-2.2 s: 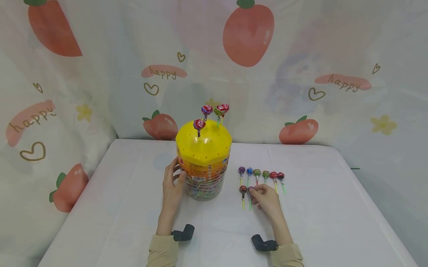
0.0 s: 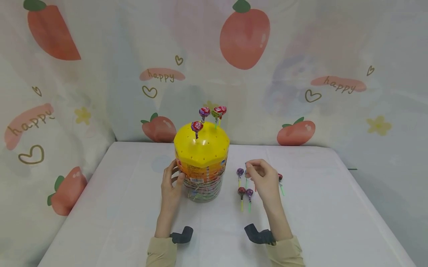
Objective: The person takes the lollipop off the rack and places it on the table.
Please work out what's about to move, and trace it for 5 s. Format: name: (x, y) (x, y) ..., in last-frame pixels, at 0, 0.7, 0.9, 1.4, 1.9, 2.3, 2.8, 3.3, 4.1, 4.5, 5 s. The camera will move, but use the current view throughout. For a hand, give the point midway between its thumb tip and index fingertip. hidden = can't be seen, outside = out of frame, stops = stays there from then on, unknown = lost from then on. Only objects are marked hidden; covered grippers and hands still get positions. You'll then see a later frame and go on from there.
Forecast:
purple lollipop with yellow stick: (197, 127) (197, 127) (197, 127) (197, 127) (197, 127) (196, 126) (198, 123) (207, 127) (229, 149) (238, 162) (242, 171)
right hand: (253, 164) (239, 143) (233, 140) (216, 132) (205, 127) (203, 127) (205, 124) (215, 128) (236, 149) (245, 162) (249, 170)

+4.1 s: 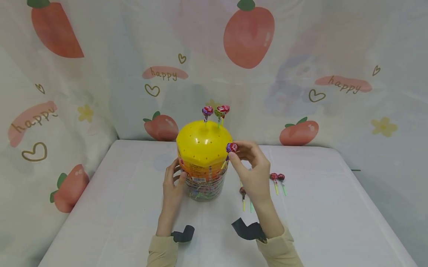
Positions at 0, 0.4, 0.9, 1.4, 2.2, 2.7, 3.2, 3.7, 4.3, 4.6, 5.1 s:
purple lollipop with yellow stick: (231, 148) (240, 162) (244, 171) (253, 172) (264, 180) (262, 187) (259, 192) (258, 194) (258, 197) stops
right hand: (239, 149) (248, 161) (252, 170) (259, 171) (270, 178) (270, 186) (267, 192) (266, 193) (269, 189) (269, 184) (261, 171)

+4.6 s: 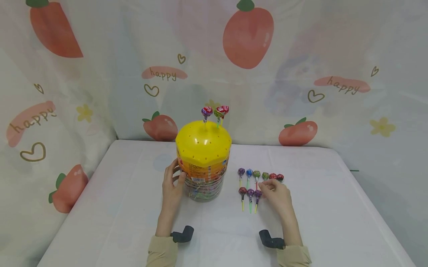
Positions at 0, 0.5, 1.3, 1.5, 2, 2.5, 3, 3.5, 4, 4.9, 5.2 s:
green lollipop with green stick: (219, 113) (219, 113) (219, 113) (219, 113) (219, 113) (219, 113) (219, 112) (221, 109) (230, 112) (244, 143) (247, 157)
right hand: (269, 184) (260, 172) (250, 146) (246, 139) (237, 127) (229, 116) (227, 113) (229, 111) (237, 113) (251, 144) (255, 157)

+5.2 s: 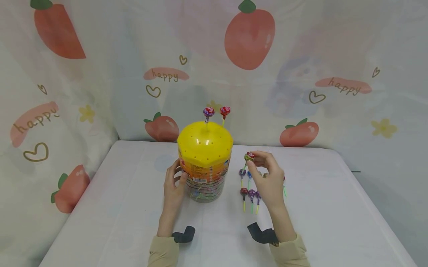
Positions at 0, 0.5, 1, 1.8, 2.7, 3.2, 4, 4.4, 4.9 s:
green lollipop with green stick: (249, 157) (251, 169) (255, 172) (273, 179) (267, 194) (266, 196) (265, 196) (265, 203) (265, 203)
right hand: (257, 157) (258, 168) (263, 171) (279, 178) (276, 193) (276, 195) (276, 196) (278, 193) (277, 183)

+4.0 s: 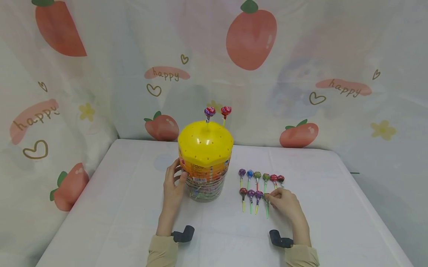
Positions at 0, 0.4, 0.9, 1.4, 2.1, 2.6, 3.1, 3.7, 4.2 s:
right hand: (276, 197) (277, 193) (276, 183) (267, 166) (252, 136) (242, 121) (235, 113) stops

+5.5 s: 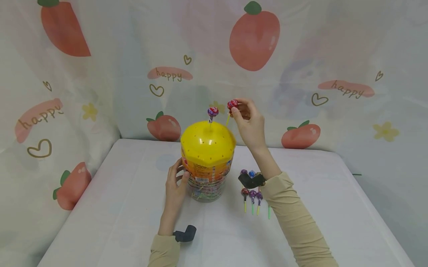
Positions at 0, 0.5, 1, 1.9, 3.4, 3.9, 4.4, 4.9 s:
red lollipop with yellow stick: (233, 105) (240, 112) (249, 127) (255, 161) (275, 180) (279, 187) (279, 195) (279, 198)
right hand: (240, 105) (248, 111) (257, 128) (262, 161) (282, 179) (287, 185) (287, 194) (287, 197)

